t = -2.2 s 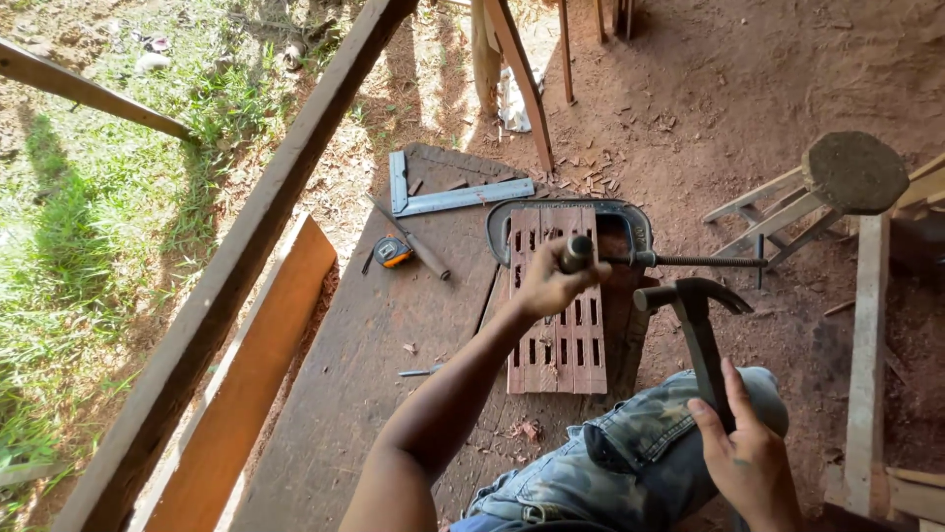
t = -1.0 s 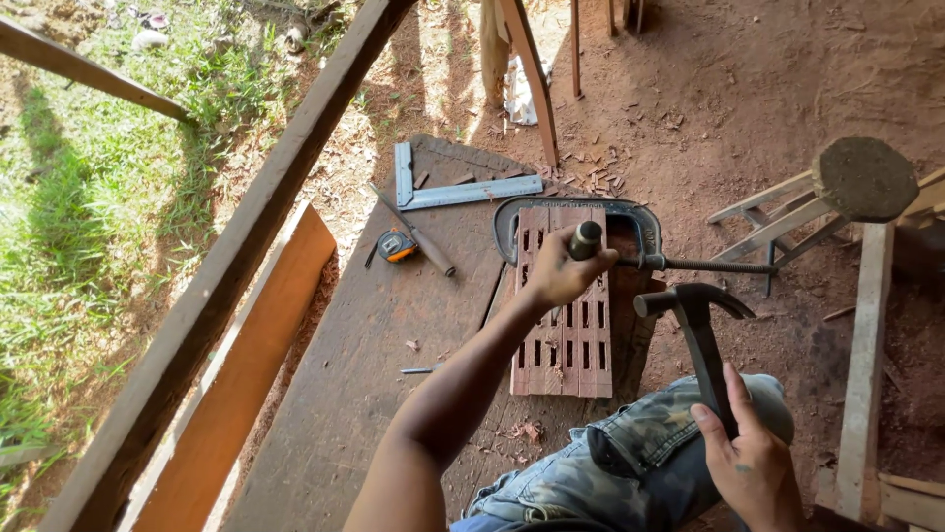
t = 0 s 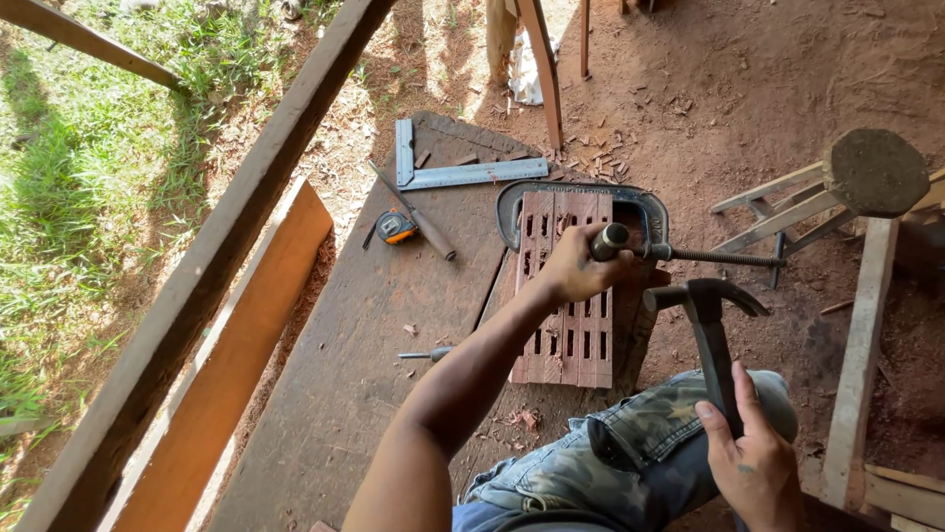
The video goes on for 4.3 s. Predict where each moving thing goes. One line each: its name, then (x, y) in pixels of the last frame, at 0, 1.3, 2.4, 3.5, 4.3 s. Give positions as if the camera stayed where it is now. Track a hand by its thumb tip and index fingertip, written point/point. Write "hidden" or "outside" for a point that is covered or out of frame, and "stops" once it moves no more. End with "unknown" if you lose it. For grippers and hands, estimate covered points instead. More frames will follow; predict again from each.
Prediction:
black claw hammer: (715, 358) (690, 332) (703, 362) (843, 366) (701, 324)
wide chisel with black handle: (594, 254) (574, 259) (574, 255) (567, 267) (564, 277)
left hand: (630, 257)/(622, 260) (602, 277)/(599, 271) (614, 252)/(598, 255) (601, 275)/(580, 278) (593, 294)/(584, 291)
right hand: (707, 410)/(742, 365) (683, 397)/(715, 337) (687, 414)/(720, 371) (796, 429)/(878, 349) (690, 409)/(718, 338)

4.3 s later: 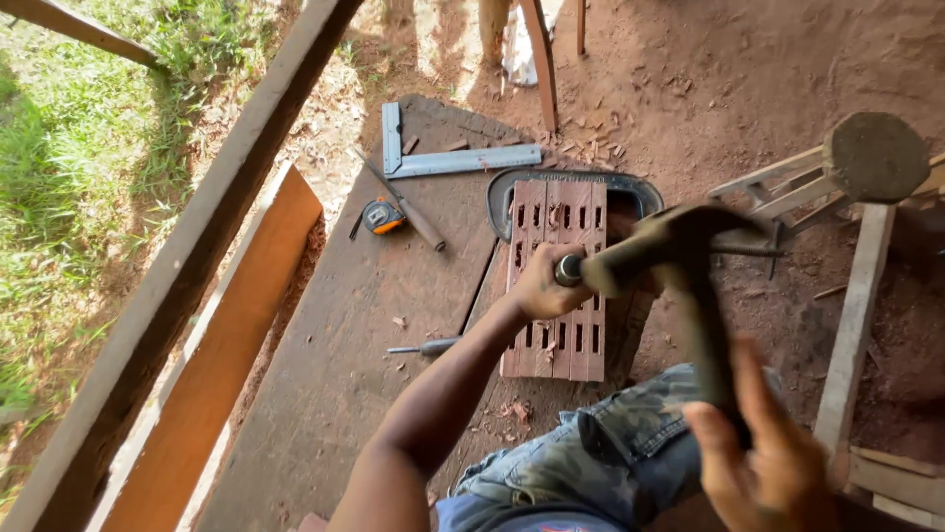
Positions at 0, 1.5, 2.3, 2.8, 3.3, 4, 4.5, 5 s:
black claw hammer: (706, 328) (623, 321) (740, 336) (749, 340) (744, 340) (727, 348) (729, 349) (780, 333)
wide chisel with black handle: (564, 275) hidden (436, 268) (441, 303) stops
narrow chisel with wooden handle: (433, 347) (433, 347) (433, 347) (433, 347) (453, 323) (537, 265) (535, 276) (548, 280)
left hand: (594, 291)/(585, 289) (607, 279)/(617, 254) (472, 259)/(468, 254) (481, 331)/(487, 315) (469, 326)/(452, 323) (569, 261)/(560, 262) (560, 269)/(549, 270) (583, 278)/(559, 291)
right hand: (694, 414)/(723, 343) (634, 378)/(653, 324) (726, 391)/(759, 353) (733, 398)/(770, 363) (732, 401)/(764, 367) (719, 405)/(755, 369) (721, 405)/(752, 364) (759, 404)/(799, 341)

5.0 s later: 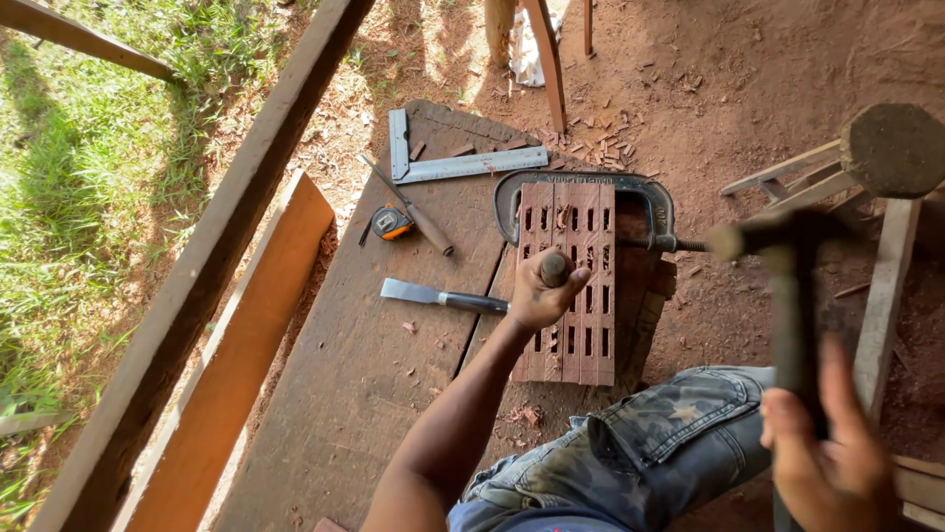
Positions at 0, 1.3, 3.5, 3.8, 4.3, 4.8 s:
black claw hammer: (794, 328) (754, 348) (648, 359) (798, 385) (680, 345) (750, 327)
narrow chisel with wooden handle: (552, 275) (566, 257) (588, 302) (578, 292) (567, 263) (575, 357)
left hand: (589, 273)/(566, 287) (593, 208)/(587, 229) (626, 312)/(610, 305) (609, 309)/(584, 304) (598, 255)/(582, 257) (591, 358)/(582, 360)
right hand: (773, 402)/(815, 337) (743, 406)/(779, 364) (654, 423)/(681, 370) (787, 430)/(784, 399) (682, 409)/(709, 360) (735, 385)/(771, 346)

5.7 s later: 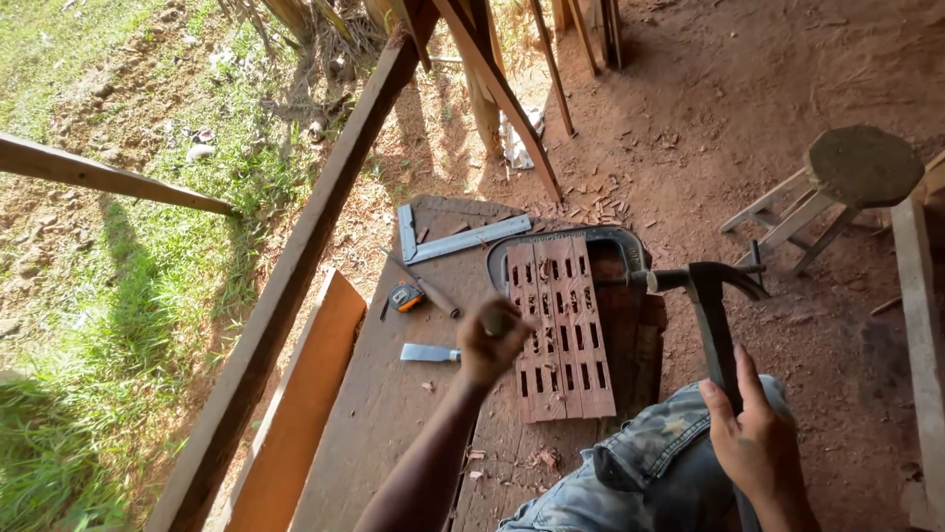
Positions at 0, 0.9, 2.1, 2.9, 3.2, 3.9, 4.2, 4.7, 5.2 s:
black claw hammer: (716, 338) (709, 350) (593, 378) (655, 349) (732, 342) (731, 346) (728, 349) (723, 354) (721, 352)
narrow chisel with wooden handle: (505, 325) (514, 307) (533, 347) (546, 361) (547, 276) (550, 280) (562, 285) (532, 282) (541, 280)
left hand: (534, 321)/(517, 300) (527, 294)/(530, 303) (569, 326)/(564, 328) (573, 364)/(562, 370) (570, 241)/(566, 258) (558, 247)/(558, 248) (571, 260)/(582, 261) (538, 253)/(537, 258) (554, 264)/(551, 256)
right hand: (706, 386)/(738, 347) (707, 397)/(736, 361) (617, 440)/(630, 389) (665, 411)/(686, 363) (722, 397)/(760, 356) (720, 399)/(755, 366) (718, 404)/(756, 372) stops

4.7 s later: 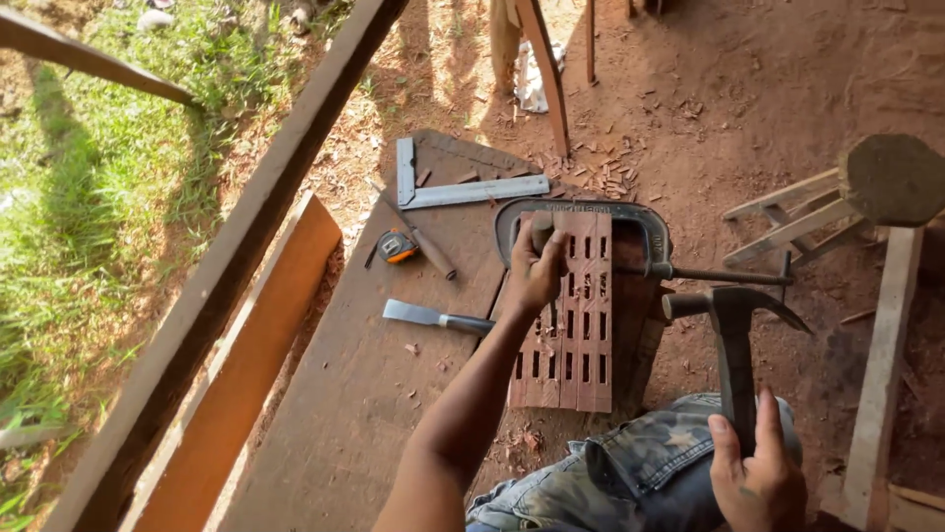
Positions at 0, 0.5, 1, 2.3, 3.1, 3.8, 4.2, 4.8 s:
black claw hammer: (735, 366) (732, 363) (713, 363) (711, 363) (698, 372) (694, 371) (698, 407) (729, 366)
narrow chisel with wooden handle: (546, 263) (555, 261) (557, 260) (550, 267) (530, 265) (543, 303) (549, 305) (548, 265)
left hand: (558, 232)/(555, 237) (573, 247)/(569, 236) (590, 241)/(581, 243) (577, 234)/(570, 240) (555, 247)/(542, 238) (573, 295)/(558, 301) (575, 293)/(563, 302) (578, 258)/(561, 275)
right hand: (718, 421)/(762, 392) (717, 417)/(767, 390) (708, 418)/(753, 383) (702, 420)/(737, 383) (692, 429)/(729, 391) (688, 426)/(725, 389) (712, 443)/(691, 422) (718, 419)/(757, 382)

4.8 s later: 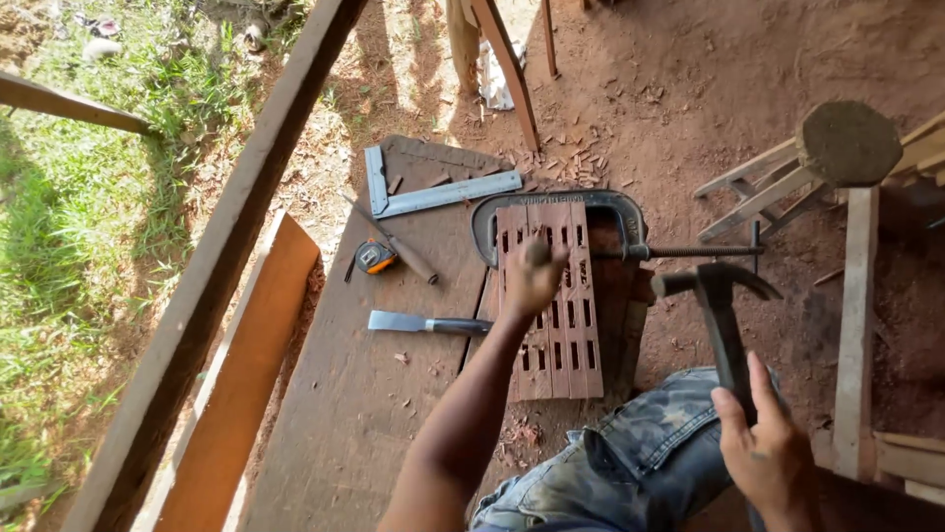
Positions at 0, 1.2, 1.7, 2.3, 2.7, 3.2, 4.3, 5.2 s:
black claw hammer: (727, 343) (717, 345) (714, 345) (595, 359) (746, 344) (729, 341) (723, 343) (721, 350)
narrow chisel with wooden handle: (537, 263) (521, 263) (544, 294) (553, 337) (559, 367) (466, 296) (521, 319) (528, 305)
left hand: (566, 253)/(551, 271) (545, 237)/(528, 232) (578, 288)/(553, 296) (576, 304)/(567, 297) (585, 350)/(574, 352) (494, 283)/(495, 288) (548, 321)/(535, 312) (565, 299)/(538, 311)
right hand: (722, 397)/(755, 355) (711, 395)/(745, 362) (712, 397)/(745, 361) (612, 416)/(627, 360) (734, 405)/(763, 359) (722, 402)/(751, 358) (719, 405)/(751, 365) (718, 411)/(750, 372)

